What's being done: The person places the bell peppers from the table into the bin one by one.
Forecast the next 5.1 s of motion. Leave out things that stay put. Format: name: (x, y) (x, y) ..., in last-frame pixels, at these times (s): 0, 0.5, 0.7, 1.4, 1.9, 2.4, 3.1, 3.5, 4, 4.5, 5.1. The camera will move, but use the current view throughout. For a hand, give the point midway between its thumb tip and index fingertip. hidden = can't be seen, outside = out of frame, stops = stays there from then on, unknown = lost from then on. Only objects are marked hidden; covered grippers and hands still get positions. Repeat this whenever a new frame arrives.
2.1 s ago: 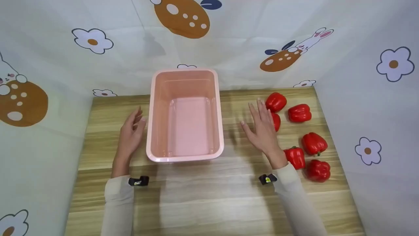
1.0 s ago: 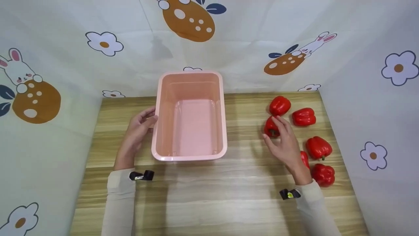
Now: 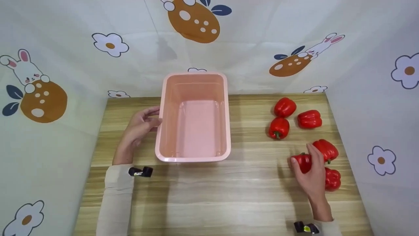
red bell pepper: (302, 163) (302, 163) (302, 163) (302, 163) (302, 164) (301, 162) (300, 160) (300, 159) (299, 153) (294, 145) (281, 131)
right hand: (297, 153) (304, 163) (305, 167) (302, 168) (301, 159) (299, 157) (297, 158) (298, 157) (297, 151) (292, 141) (278, 129)

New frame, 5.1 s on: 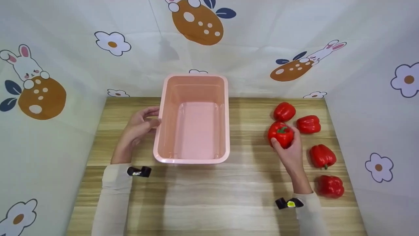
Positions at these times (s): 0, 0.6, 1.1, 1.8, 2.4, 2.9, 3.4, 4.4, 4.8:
red bell pepper: (281, 135) (264, 125) (254, 115) (235, 106) (218, 99) (204, 99) (194, 100) (200, 111) (200, 111)
right hand: (277, 133) (261, 122) (249, 112) (229, 104) (211, 98) (199, 100) (190, 103) (189, 102) (195, 104)

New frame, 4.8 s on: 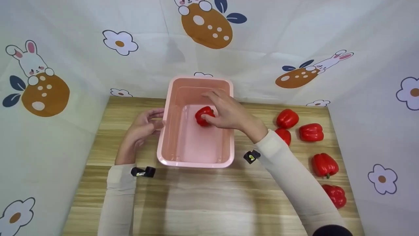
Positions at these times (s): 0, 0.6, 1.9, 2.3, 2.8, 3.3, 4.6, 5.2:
right hand: (200, 108) (215, 110) (272, 141) (288, 158) (300, 173) (308, 190) (340, 213) (334, 201)

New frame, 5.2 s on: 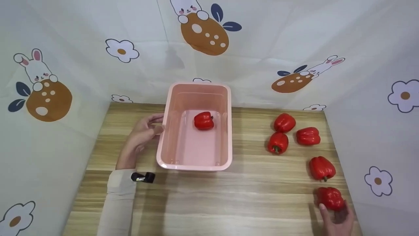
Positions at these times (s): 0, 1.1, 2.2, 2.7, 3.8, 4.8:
red bell pepper: (331, 199) (330, 196) (328, 193) (324, 187) (308, 161) (290, 136)
right hand: (333, 204) (329, 189) (323, 188) (318, 182) (300, 157) (280, 135)

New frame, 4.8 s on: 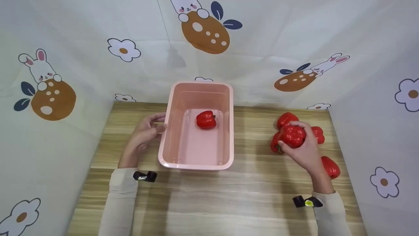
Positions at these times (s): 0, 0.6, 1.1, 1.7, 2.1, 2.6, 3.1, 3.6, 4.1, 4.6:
red bell pepper: (292, 136) (283, 129) (274, 124) (262, 118) (249, 112) (224, 114) (214, 115) (191, 128) stops
right hand: (282, 134) (273, 128) (264, 123) (252, 118) (239, 112) (214, 117) (206, 119) (201, 110) (205, 112) (212, 114)

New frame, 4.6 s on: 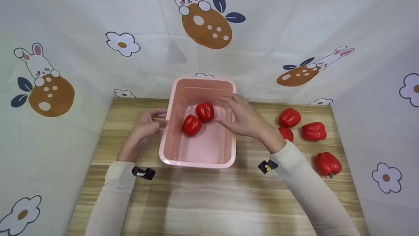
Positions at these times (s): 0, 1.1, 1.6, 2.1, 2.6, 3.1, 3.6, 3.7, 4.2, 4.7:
right hand: (214, 111) (242, 114) (259, 122) (272, 131) (279, 139) (293, 149) (296, 155) (296, 157) (290, 158) (287, 148)

